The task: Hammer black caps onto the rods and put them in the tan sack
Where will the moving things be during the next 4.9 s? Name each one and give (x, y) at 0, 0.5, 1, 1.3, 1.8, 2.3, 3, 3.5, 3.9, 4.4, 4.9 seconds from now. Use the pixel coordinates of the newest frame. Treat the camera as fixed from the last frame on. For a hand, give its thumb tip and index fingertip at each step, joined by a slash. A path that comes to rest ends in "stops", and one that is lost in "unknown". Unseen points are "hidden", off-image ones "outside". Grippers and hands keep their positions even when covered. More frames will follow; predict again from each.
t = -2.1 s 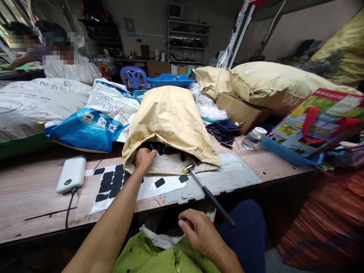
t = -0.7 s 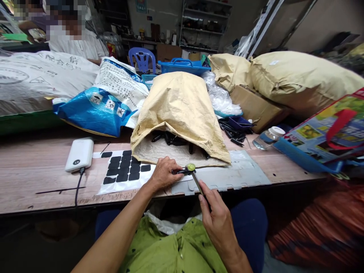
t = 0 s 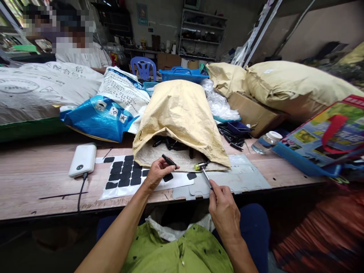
small mallet with black handle: (212, 188) (217, 194) (217, 194) (217, 194) (217, 194) (217, 194) (217, 194) (217, 194) (217, 194) (216, 192) (203, 199)
black rod with cap: (170, 162) (177, 175) (185, 199) (188, 205) (190, 202) (188, 215) hidden hidden hidden hidden hidden
black rod with cap: hidden hidden hidden hidden hidden hidden hidden hidden (170, 148) (185, 175) (181, 176)
left hand: (176, 166)/(173, 163) (181, 178)/(181, 174) (186, 197)/(186, 195) (190, 208)/(188, 202) (195, 205)/(192, 201) (193, 210)/(189, 210) (176, 165)/(173, 168) (172, 140)/(168, 146) (172, 145)/(168, 147) (182, 177)/(182, 174) (183, 178)/(182, 175)
right hand: (214, 191)/(210, 180) (191, 193)/(194, 181) (186, 203)/(192, 211) (189, 212)/(195, 221) (192, 213)/(200, 219) (191, 223)/(194, 228) (186, 222)/(192, 230) (185, 229)/(187, 230) (195, 217)/(195, 217) (216, 195)/(216, 189) (204, 204)/(200, 187)

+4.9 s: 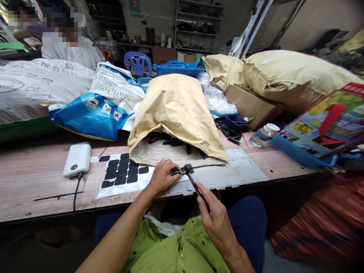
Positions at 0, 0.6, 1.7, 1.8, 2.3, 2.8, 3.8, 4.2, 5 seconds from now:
small mallet with black handle: (200, 194) (194, 192) (213, 189) stops
black rod with cap: (178, 172) (178, 172) (182, 178) (183, 183) (184, 193) (186, 201) (191, 203) stops
left hand: (180, 174)/(180, 171) (179, 174)/(179, 173) (184, 175)/(183, 175) (186, 180)/(185, 178) (184, 190)/(184, 185) (190, 198)/(184, 193) (194, 197)/(191, 201) (192, 194)/(189, 199) (191, 196)/(193, 197)
right hand: (201, 199)/(197, 182) (196, 197)/(190, 181) (185, 190)/(188, 184) (184, 191)/(187, 191) (184, 198)/(191, 204) (186, 209)/(192, 216) (190, 209)/(200, 221) (187, 209)/(197, 216) (186, 213)/(194, 212)

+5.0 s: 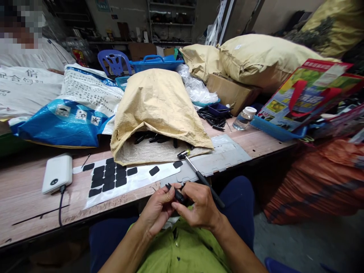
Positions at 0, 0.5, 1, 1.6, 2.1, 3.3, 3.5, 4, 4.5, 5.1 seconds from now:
small mallet with black handle: (200, 176) (200, 176) (200, 176) (200, 176) (200, 176) (201, 177) (199, 177) (191, 183) (200, 176) (199, 175)
black rod with cap: hidden hidden hidden hidden hidden (169, 166) (168, 165) (168, 165) (165, 163) (169, 173)
left hand: (178, 187)/(181, 187) (177, 189)/(176, 186) (178, 191)/(175, 188) (174, 194)/(169, 176) (163, 168)/(162, 161) (168, 169)/(169, 164) (168, 169)/(169, 165) (169, 169)/(169, 166) (166, 164)/(168, 163) (166, 169)/(171, 173)
right hand: (176, 203)/(183, 201) (178, 202)/(185, 201) (177, 201)/(186, 209) (176, 203)/(183, 205) (182, 206)/(185, 208) (201, 181)/(201, 173) (200, 183)/(199, 175) (194, 190)/(191, 181) (204, 182)/(201, 170) (172, 177)/(172, 167)

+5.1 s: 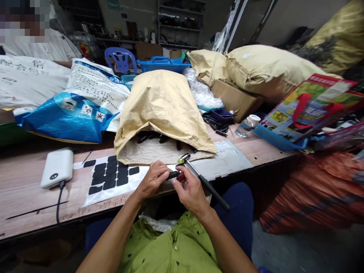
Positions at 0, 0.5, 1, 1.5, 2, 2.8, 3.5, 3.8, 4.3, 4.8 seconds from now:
small mallet with black handle: (202, 180) (202, 180) (202, 180) (202, 180) (202, 180) (202, 180) (202, 177) (204, 177) (191, 186) (183, 187)
black rod with cap: hidden hidden hidden hidden hidden hidden (161, 154) (172, 167) stops
left hand: (170, 171)/(173, 175) (172, 175)/(175, 177) (172, 176)/(174, 180) (175, 180)/(175, 178) (175, 180)/(175, 178) (165, 157)/(165, 149) (162, 156)/(161, 153) (173, 170)/(172, 165) (173, 170)/(172, 165) (172, 169)/(170, 157)
right hand: (175, 179)/(175, 170) (173, 180)/(174, 178) (172, 180)/(174, 185) (171, 183)/(177, 184) (172, 182)/(174, 183) (184, 207)/(183, 204) (200, 179)/(200, 173) (203, 178)/(201, 173) (190, 187)/(184, 173) (184, 189)/(178, 175)

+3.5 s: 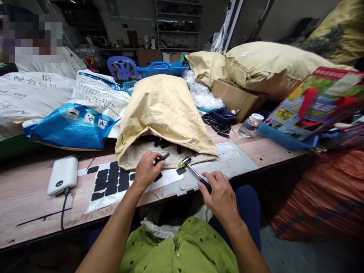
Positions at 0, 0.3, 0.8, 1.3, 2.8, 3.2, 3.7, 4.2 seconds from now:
small mallet with black handle: (203, 182) (206, 182) (192, 192) (184, 192) (205, 189) stops
black rod with cap: (162, 159) (173, 171) (172, 170) (172, 172) (167, 179) (167, 187) (168, 184) (166, 181)
left hand: (163, 161)/(162, 158) (174, 174)/(173, 169) (174, 174)/(173, 170) (173, 174)/(171, 162) (167, 182)/(166, 175) (167, 190)/(168, 183) (169, 187)/(167, 177) (167, 184)/(166, 168)
right hand: (201, 184)/(201, 177) (205, 182)/(202, 177) (190, 193)/(184, 178) (185, 195)/(178, 180) (168, 186)/(173, 191) (168, 191)/(177, 200) (169, 193)/(177, 196) (170, 190)/(170, 188)

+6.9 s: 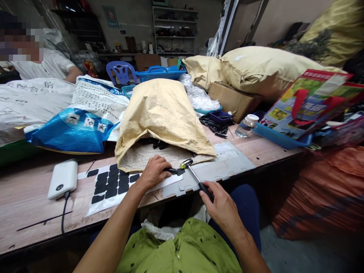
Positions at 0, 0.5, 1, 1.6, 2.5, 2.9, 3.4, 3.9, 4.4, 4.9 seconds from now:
small mallet with black handle: (202, 187) (203, 187) (201, 186) (191, 191) (199, 179) stops
black rod with cap: (172, 171) (170, 174) (169, 174) (171, 173) (167, 173) (166, 175) (172, 176) (174, 179) stops
left hand: (170, 173)/(173, 170) (171, 177)/(171, 173) (170, 177)/(170, 174) (171, 176)/(171, 172) (169, 176)/(170, 172) (168, 177)/(169, 175) (172, 178)/(175, 173) (171, 179)/(176, 178) (168, 180)/(174, 178) (168, 181)/(173, 178)
right hand: (204, 191)/(203, 184) (201, 192)/(201, 182) (202, 191)/(200, 181) (194, 198)/(189, 182) (203, 183)/(197, 171) (179, 182)/(178, 169) (173, 177)/(174, 174) (171, 180)/(178, 186) stops

